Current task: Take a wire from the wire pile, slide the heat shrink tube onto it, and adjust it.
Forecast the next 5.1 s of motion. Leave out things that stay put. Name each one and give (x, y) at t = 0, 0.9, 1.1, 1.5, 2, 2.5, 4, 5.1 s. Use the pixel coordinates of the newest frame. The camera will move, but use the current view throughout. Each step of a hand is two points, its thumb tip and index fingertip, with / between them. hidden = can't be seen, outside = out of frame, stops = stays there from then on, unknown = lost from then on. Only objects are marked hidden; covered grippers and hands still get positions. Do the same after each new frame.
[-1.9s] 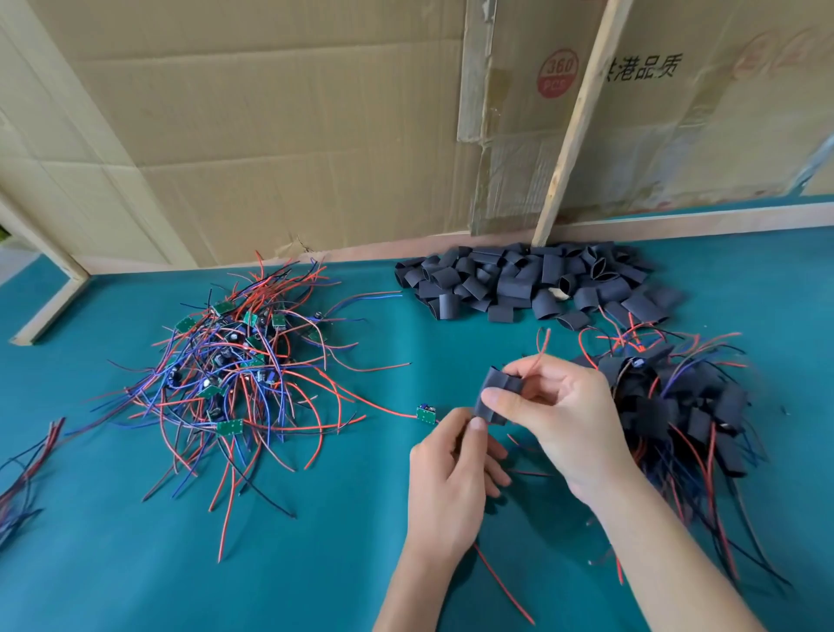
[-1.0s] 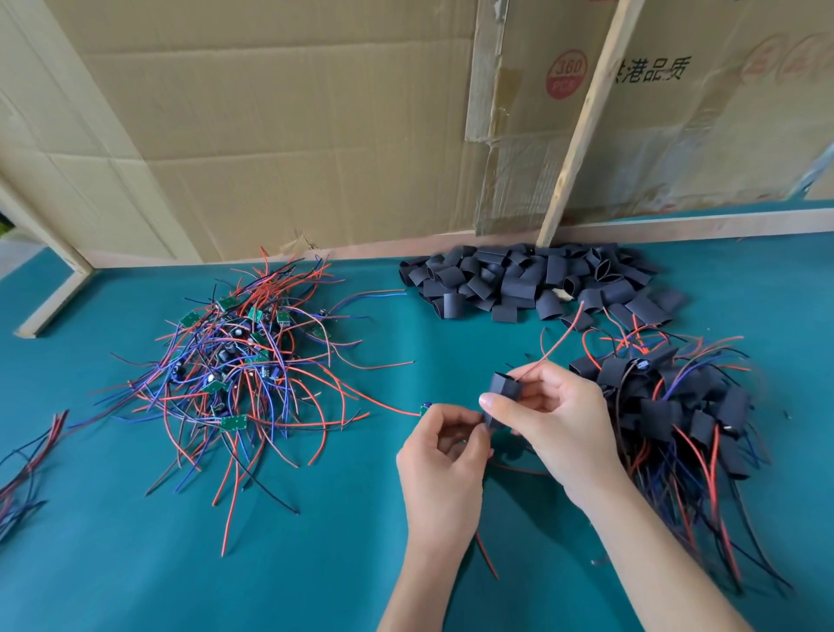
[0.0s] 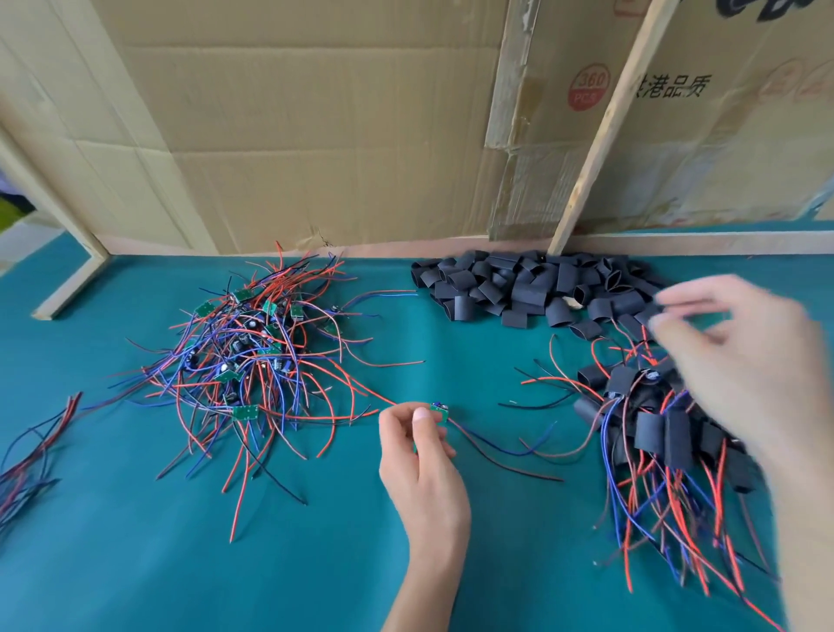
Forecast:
small circuit board with wires: (437, 410) (443, 427) (440, 427) (437, 427) (434, 427) (447, 430) (464, 431) (501, 429)
black heat shrink tube: (516, 318) (516, 318) (512, 316) (512, 324) (464, 409) (542, 364) (490, 410) (507, 411)
left hand: (417, 415)/(434, 417) (447, 412)/(463, 406) (440, 418)/(459, 406) (435, 422)/(454, 406) (440, 419)/(463, 409) (446, 421)/(472, 419) (473, 423)/(483, 414) (503, 437)/(491, 426)
right hand: (660, 320)/(658, 299) (505, 366)/(500, 370) (512, 332)/(516, 307) (513, 332)/(507, 331) (447, 419)/(466, 408) (546, 347)/(559, 352) (489, 393)/(505, 376) (501, 389)/(517, 381)

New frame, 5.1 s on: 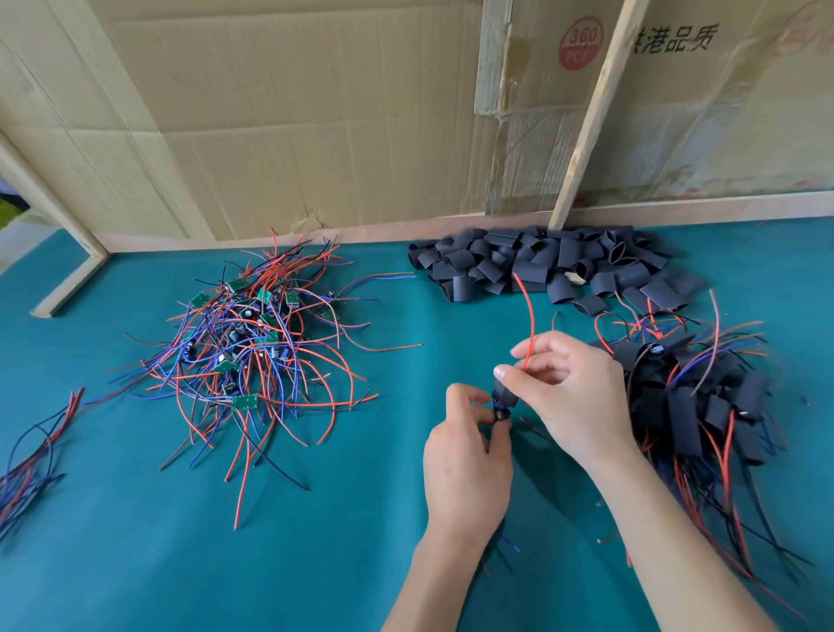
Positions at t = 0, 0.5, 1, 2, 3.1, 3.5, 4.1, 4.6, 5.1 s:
small circuit board with wires: hidden hidden hidden hidden hidden (369, 330) (422, 403) (426, 413) (430, 413)
black heat shrink tube: (461, 288) (461, 288) (461, 288) (461, 288) (461, 288) (461, 288) (461, 288) (458, 297) (415, 337)
left hand: (502, 419)/(489, 409) (505, 423)/(496, 410) (503, 423)/(497, 411) (490, 413)/(502, 417) (470, 411)/(471, 406) (445, 410)/(440, 395) (433, 400)/(440, 394) (431, 403)/(449, 405) (433, 409)/(442, 393)
right hand: (498, 371)/(514, 362) (502, 371)/(521, 364) (505, 369)/(523, 366) (488, 380)/(503, 390) (371, 331)/(366, 334) (400, 344)/(412, 346) (478, 399)/(483, 404) (454, 314)/(450, 288) (466, 360)/(463, 355)

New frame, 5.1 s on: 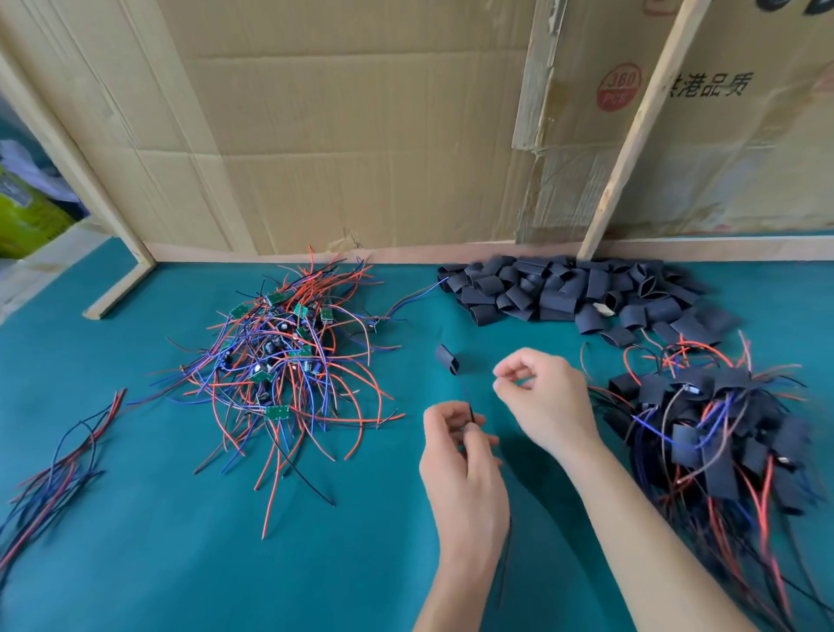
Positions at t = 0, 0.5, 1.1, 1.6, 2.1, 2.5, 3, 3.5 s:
small circuit board with wires: (461, 435) (467, 439) (479, 439) (483, 443) (516, 460) (517, 461) (508, 442) (509, 418)
black heat shrink tube: (447, 358) (449, 350) (487, 392) (497, 396) (585, 352) (581, 352) (534, 394) (521, 403)
left hand: (464, 432)/(475, 415) (465, 436)/(470, 391) (487, 437)/(494, 389) (490, 439)/(504, 391) (527, 457)/(556, 419) (533, 458)/(556, 421) (530, 436)/(518, 415) (507, 432)/(511, 431)
right hand: (496, 384)/(494, 379) (455, 355)/(456, 350) (488, 415)/(496, 409) (489, 403)/(509, 391) (600, 337)/(600, 351) (595, 336)/(596, 352) (528, 382)/(530, 377) (517, 385)/(520, 390)

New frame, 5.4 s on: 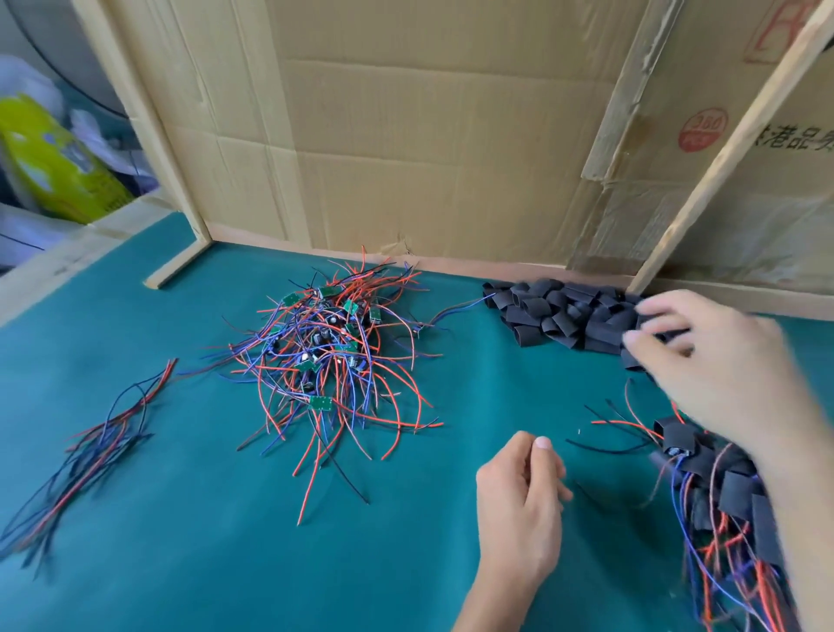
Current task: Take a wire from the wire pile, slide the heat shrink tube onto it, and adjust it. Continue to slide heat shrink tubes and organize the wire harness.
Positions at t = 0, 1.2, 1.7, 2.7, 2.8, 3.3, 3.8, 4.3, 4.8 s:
small circuit board with wires: (417, 328) (558, 475) (531, 470) (529, 466) (529, 465) (526, 464) (546, 474) (551, 478) (541, 473)
black heat shrink tube: hidden hidden (580, 342) (552, 434) (556, 435) (560, 430) (633, 397) (646, 396) (574, 439)
left hand: (541, 441)/(553, 482) (524, 430)/(562, 466) (528, 435)/(553, 460) (527, 437)/(554, 443) (526, 438)/(555, 449) (526, 440)/(551, 447) (558, 455)/(583, 465) (571, 460)/(595, 462) (568, 460)/(568, 482)
right hand: (628, 344)/(631, 317) (562, 474)/(560, 473) (575, 359)/(564, 339) (551, 442)/(574, 450) (546, 445)/(568, 427) (550, 428)/(565, 434) (653, 391)/(655, 398) (664, 388)/(667, 391) (591, 426)/(580, 402)

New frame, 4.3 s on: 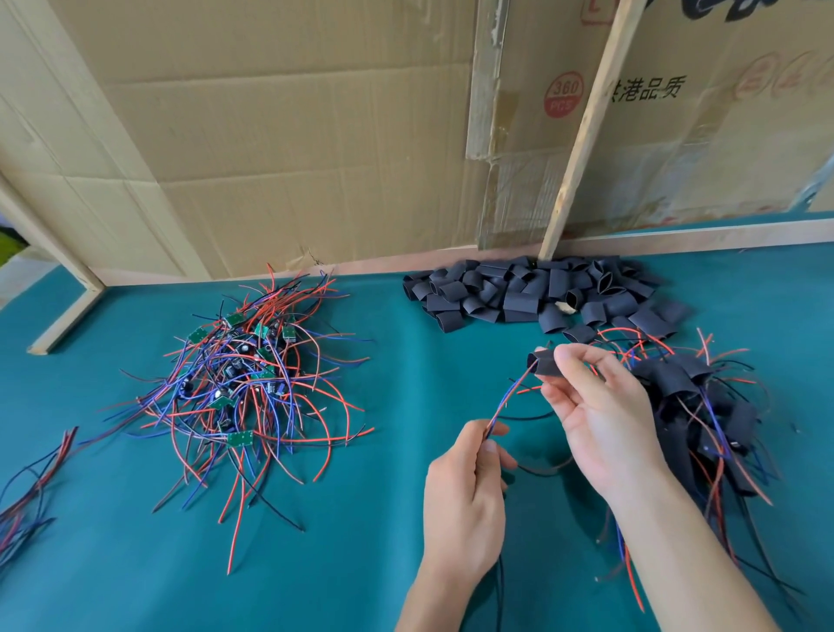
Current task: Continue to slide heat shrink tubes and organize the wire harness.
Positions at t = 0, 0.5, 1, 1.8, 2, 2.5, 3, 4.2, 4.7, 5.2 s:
small circuit board with wires: (480, 460) (470, 458) (480, 436) (484, 444) (482, 443) (480, 440) (686, 369) hidden hidden hidden
black heat shrink tube: (546, 362) (490, 418) (514, 404) (496, 431) (493, 431) (481, 435) (686, 366) hidden hidden hidden
small circuit board with wires: hidden hidden hidden hidden hidden hidden hidden (358, 392) (451, 431) (438, 453)
left hand: (489, 440)/(511, 437) (487, 441)/(491, 461) (482, 453)/(490, 427) (484, 453)/(486, 443) (476, 453)/(483, 441) (473, 443)/(477, 442) (472, 438)/(481, 453) (434, 447)/(441, 431) (445, 441)/(469, 437) (448, 440)/(461, 450)
right hand: (559, 352)/(564, 353) (497, 404)/(495, 380) (508, 391)/(525, 377) (489, 407)/(508, 391) (488, 406)/(502, 399) (473, 410)/(480, 424) (668, 345)/(665, 340) (435, 376)/(421, 367) (514, 579)/(501, 564) (522, 346)/(514, 339)

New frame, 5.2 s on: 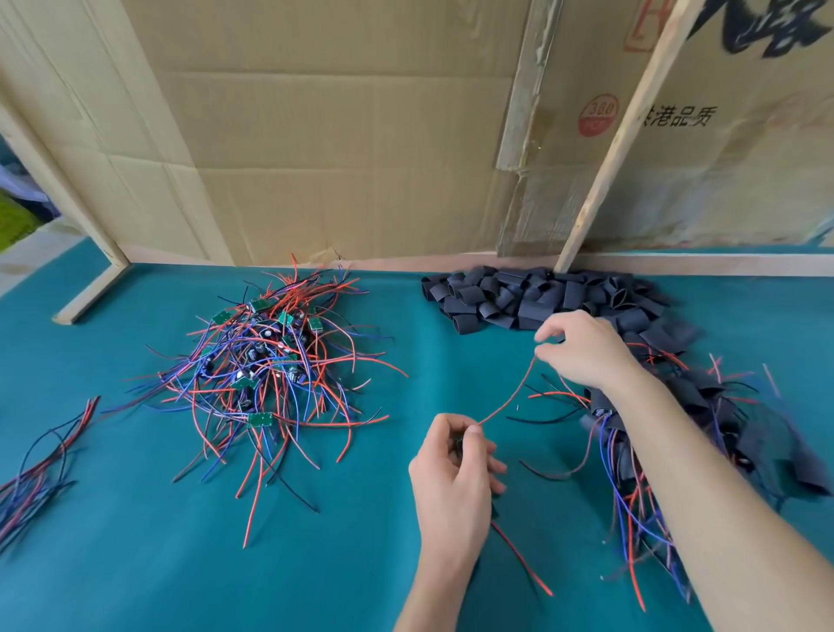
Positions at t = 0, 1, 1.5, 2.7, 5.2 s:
small circuit board with wires: (459, 443) (452, 436) (457, 436) (499, 424) hidden
black heat shrink tube: (534, 313) (487, 432) (535, 383) (524, 393) hidden
left hand: (468, 432)/(481, 441) (456, 421)/(471, 428) (464, 420)/(482, 423) (500, 433)/(502, 430) (452, 416)/(469, 408)
right hand: (541, 349)/(533, 342) (493, 421)/(502, 422) (532, 385)/(548, 371) (520, 395)/(531, 377) (444, 361)/(449, 373)

